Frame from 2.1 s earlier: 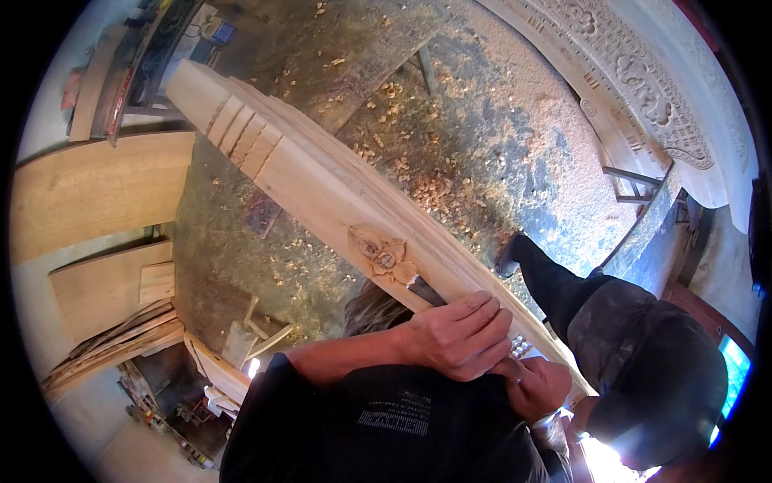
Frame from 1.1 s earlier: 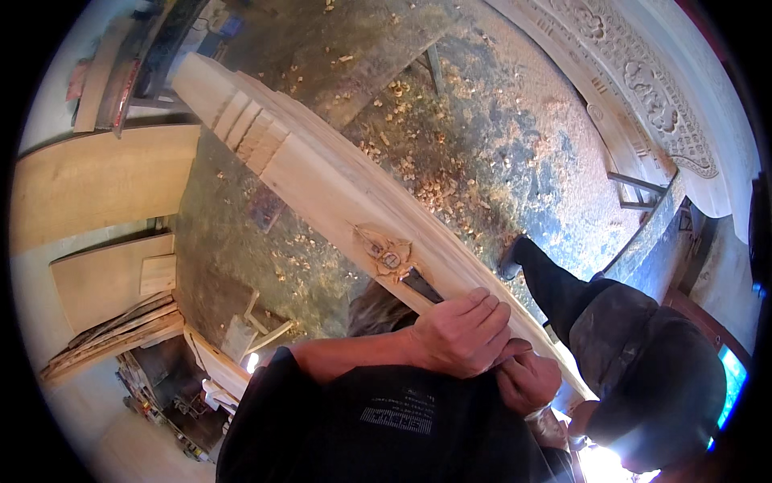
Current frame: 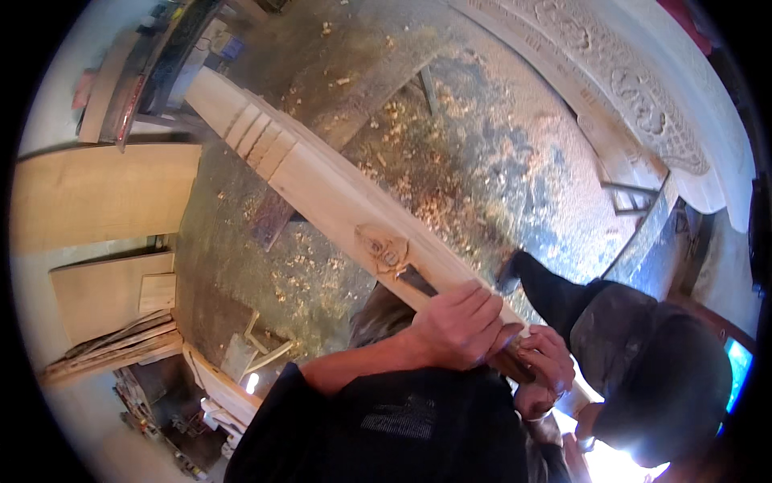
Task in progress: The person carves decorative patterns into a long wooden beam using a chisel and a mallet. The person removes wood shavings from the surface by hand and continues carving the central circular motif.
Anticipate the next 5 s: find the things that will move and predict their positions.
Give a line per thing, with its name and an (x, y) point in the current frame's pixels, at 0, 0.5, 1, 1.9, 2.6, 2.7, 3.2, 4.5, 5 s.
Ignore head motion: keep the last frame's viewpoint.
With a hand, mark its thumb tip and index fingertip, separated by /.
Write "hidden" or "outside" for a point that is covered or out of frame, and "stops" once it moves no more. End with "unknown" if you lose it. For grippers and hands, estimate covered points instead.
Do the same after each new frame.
wood-handled flat chisel: (464, 325) (470, 326) (473, 320) (485, 312) (474, 317) (471, 319) (458, 318) (449, 332) (450, 333)
left hand: (507, 323)/(495, 317) (509, 323)/(496, 317) (511, 325)/(497, 316) (520, 318)/(501, 312) (505, 344)/(492, 322) (502, 349)/(486, 329) (485, 350)/(481, 331) (450, 329)/(450, 303) (449, 324)/(447, 305)
right hand: (544, 402)/(524, 352) (573, 397)/(541, 349) (518, 361)/(521, 343) (535, 342)/(527, 326) (513, 357)/(507, 347) (507, 364)/(497, 357) (489, 372)/(483, 361) (479, 380)/(477, 354) (487, 383)/(480, 359)

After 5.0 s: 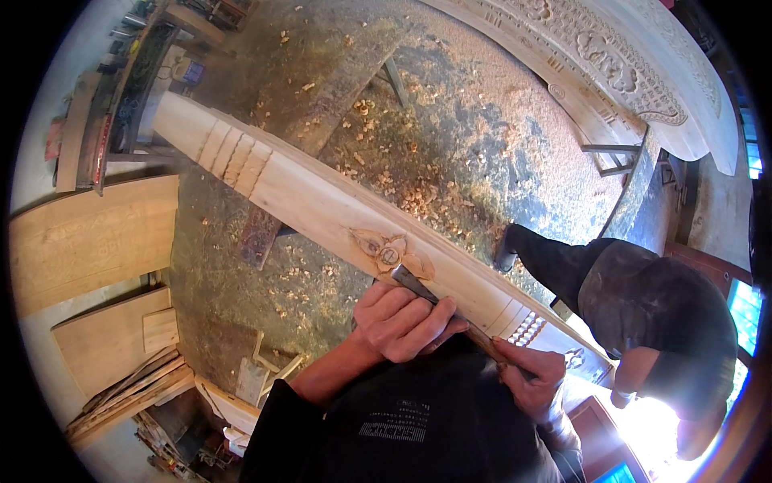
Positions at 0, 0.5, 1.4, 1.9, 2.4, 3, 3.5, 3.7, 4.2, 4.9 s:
wood-handled flat chisel: (461, 322) (469, 319) (468, 304) (481, 317) (474, 326) (475, 322) (474, 320) (470, 317) (471, 319) (458, 312)
left hand: (458, 314)/(453, 296) (462, 318)/(463, 295) (468, 309)/(473, 292) (511, 354)/(513, 324) (492, 337)/(496, 326) (496, 331)/(498, 321) (510, 329)/(495, 322) (514, 328)/(488, 326) (492, 335)/(493, 325) (503, 334)/(480, 325)
right hand: (506, 366)/(495, 343) (514, 362)/(509, 342) (510, 337)/(507, 319) (519, 355)/(515, 336) (516, 356)/(510, 341) (522, 353)/(515, 338) (523, 353)/(517, 338) (513, 353)/(510, 343) (518, 357)/(513, 344) (498, 354)/(491, 351)

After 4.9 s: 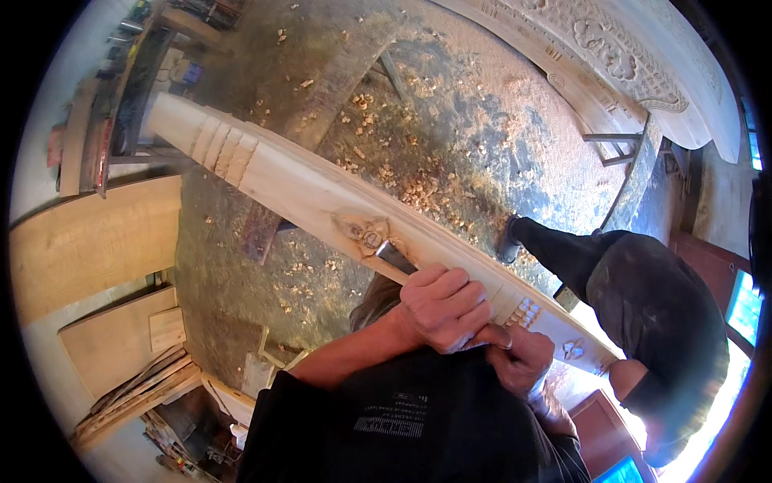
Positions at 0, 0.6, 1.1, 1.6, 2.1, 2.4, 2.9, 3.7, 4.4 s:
wood-handled flat chisel: (449, 299) (469, 307) (464, 301) (466, 300) (454, 288) (567, 258) (591, 248) (585, 251) (571, 243)
left hand: (495, 321)/(470, 312) (493, 321)/(481, 314) (483, 312)/(479, 307) (495, 310)/(482, 307) (509, 308)/(480, 301) (509, 347)/(504, 324) (468, 378)/(457, 354) (421, 323)/(420, 296) (406, 291)/(392, 257)
right hand: (492, 343)/(485, 340) (504, 351)/(504, 334) (507, 342)/(503, 331) (512, 342)/(509, 333) (504, 327)/(499, 317) (560, 315)/(569, 291) (575, 303)/(590, 286) (573, 297)/(587, 281) (564, 296)/(576, 279)

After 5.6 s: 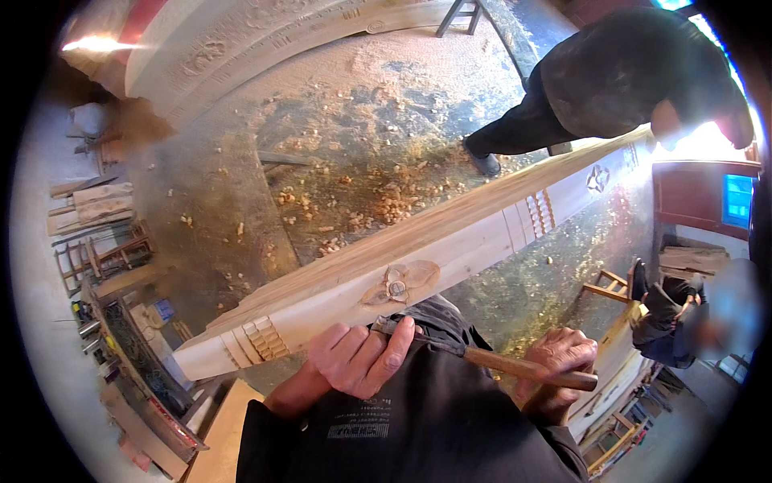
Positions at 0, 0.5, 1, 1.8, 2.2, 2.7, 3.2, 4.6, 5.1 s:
wood-handled flat chisel: (476, 355) (543, 321) (563, 341) (292, 325) (289, 322) (284, 322) (284, 323) (287, 328) (288, 330)
left hand: (404, 330)/(406, 319) (395, 308)/(388, 281) (390, 338)/(382, 317) (169, 323)/(244, 295) (161, 329)/(242, 308) (145, 301)/(228, 309) (121, 333)/(208, 320) (123, 379)/(210, 344) (125, 394)/(184, 344)
right hand: (535, 404)/(525, 366) (556, 337)/(550, 319) (540, 333)/(536, 338) (260, 350)/(241, 318) (250, 345)/(246, 322) (252, 348)/(247, 325) (256, 351)/(256, 331) (253, 359)/(251, 335) (247, 356)/(241, 322)

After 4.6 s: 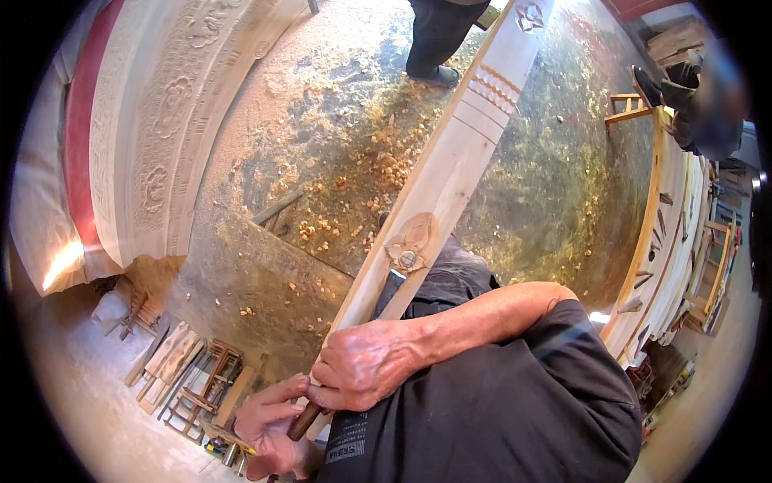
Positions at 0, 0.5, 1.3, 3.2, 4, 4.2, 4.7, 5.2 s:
left hand: (243, 476)/(294, 407) outside/(273, 420) (247, 478)/(273, 397) (226, 474)/(267, 401) (237, 437)/(299, 377) (220, 444)/(277, 375) (227, 455)/(272, 381) (228, 453)/(281, 385)
right hand: (337, 396)/(323, 378) (331, 397)/(306, 374) (330, 381)/(304, 366) (319, 389)/(301, 368) (331, 391)/(331, 375) (331, 391)/(331, 374) (335, 392)/(334, 373) (333, 384)/(324, 368)

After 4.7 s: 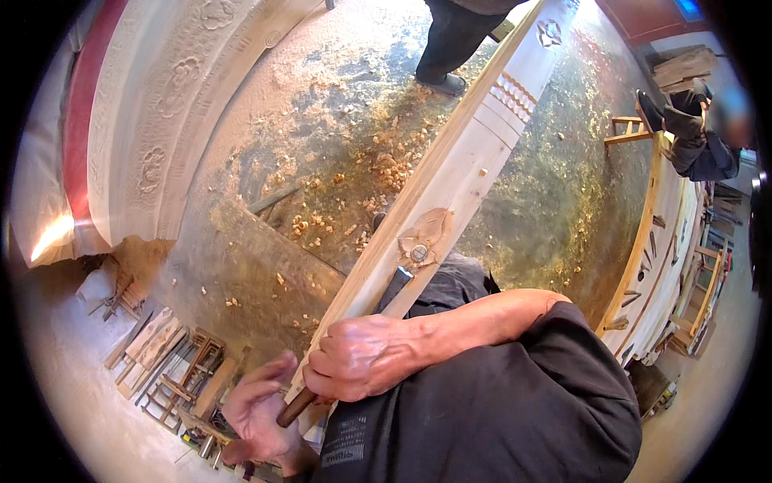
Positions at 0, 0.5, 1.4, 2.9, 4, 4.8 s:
left hand: (213, 449)/(265, 372) (215, 448)/(274, 377) (210, 442)/(280, 372) (230, 468)/(275, 384) (235, 472)/(281, 392) (248, 472)/(260, 388)
right hand: (329, 388)/(330, 367) (327, 379)/(320, 362) (317, 383)/(323, 364) (334, 387)/(334, 364) (326, 391)/(328, 369) (323, 388)/(315, 360)

